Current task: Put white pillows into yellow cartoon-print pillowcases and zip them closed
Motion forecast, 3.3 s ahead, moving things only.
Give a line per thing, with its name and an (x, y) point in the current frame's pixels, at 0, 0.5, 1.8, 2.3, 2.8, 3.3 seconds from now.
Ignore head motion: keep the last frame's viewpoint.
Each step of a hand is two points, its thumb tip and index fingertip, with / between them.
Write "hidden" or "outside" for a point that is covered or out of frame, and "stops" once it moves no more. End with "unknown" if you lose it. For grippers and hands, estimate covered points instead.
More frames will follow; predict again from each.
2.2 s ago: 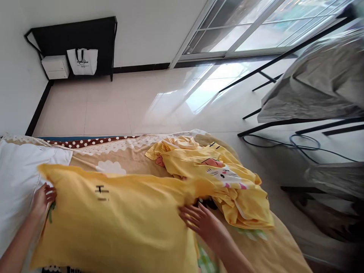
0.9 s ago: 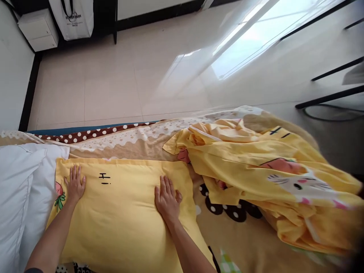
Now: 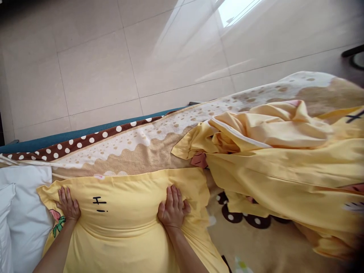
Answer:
pillow in yellow pillowcase: (125, 231) (130, 245) outside outside outside outside
left hand: (74, 199)/(66, 188) (73, 199)/(65, 187) outside outside outside (86, 241)/(79, 225)

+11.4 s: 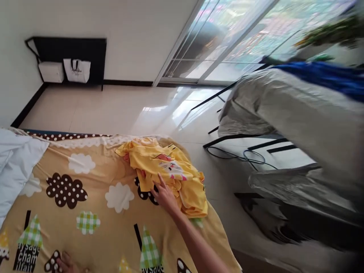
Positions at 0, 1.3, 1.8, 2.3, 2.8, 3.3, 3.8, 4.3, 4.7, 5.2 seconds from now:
yellow rabbit-print pillowcase: (168, 168) hidden (52, 255) (59, 254) (29, 227) (57, 230) (87, 230) (46, 228) (44, 224) (50, 265)
right hand: (152, 191)/(151, 186) (91, 244)/(92, 230) outside unknown

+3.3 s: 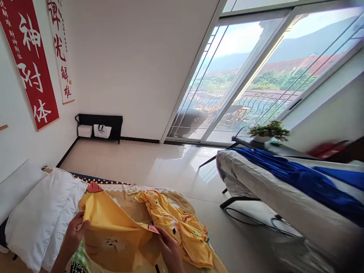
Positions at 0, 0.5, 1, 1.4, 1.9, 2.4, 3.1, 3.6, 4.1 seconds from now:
yellow rabbit-print pillowcase: (117, 235) (132, 237) (113, 231) (112, 229) (117, 250) (119, 250) (137, 228) (155, 215) (135, 233)
left hand: (90, 220)/(92, 220) (92, 218)/(92, 222) (120, 227)/(120, 249) (127, 242)/(124, 242) (133, 240)/(135, 247) (127, 230)/(126, 236) (91, 194)/(85, 200) (77, 172)/(78, 176) (122, 201)/(123, 179)
right hand: (153, 230)/(148, 228) (166, 221)/(165, 224) (124, 238)/(129, 253) (117, 268)/(113, 249) (132, 258)/(127, 234) (144, 239)/(140, 236) (195, 212)/(186, 205) (251, 222)/(246, 227) (166, 208)/(167, 213)

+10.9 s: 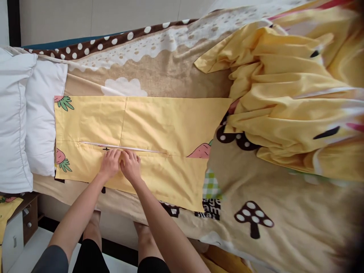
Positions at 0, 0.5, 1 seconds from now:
left hand: (115, 158)/(119, 153) (119, 169)/(120, 169) (91, 166)/(89, 157)
right hand: (125, 160)/(122, 154) (119, 137)/(118, 133) (136, 167)/(133, 165)

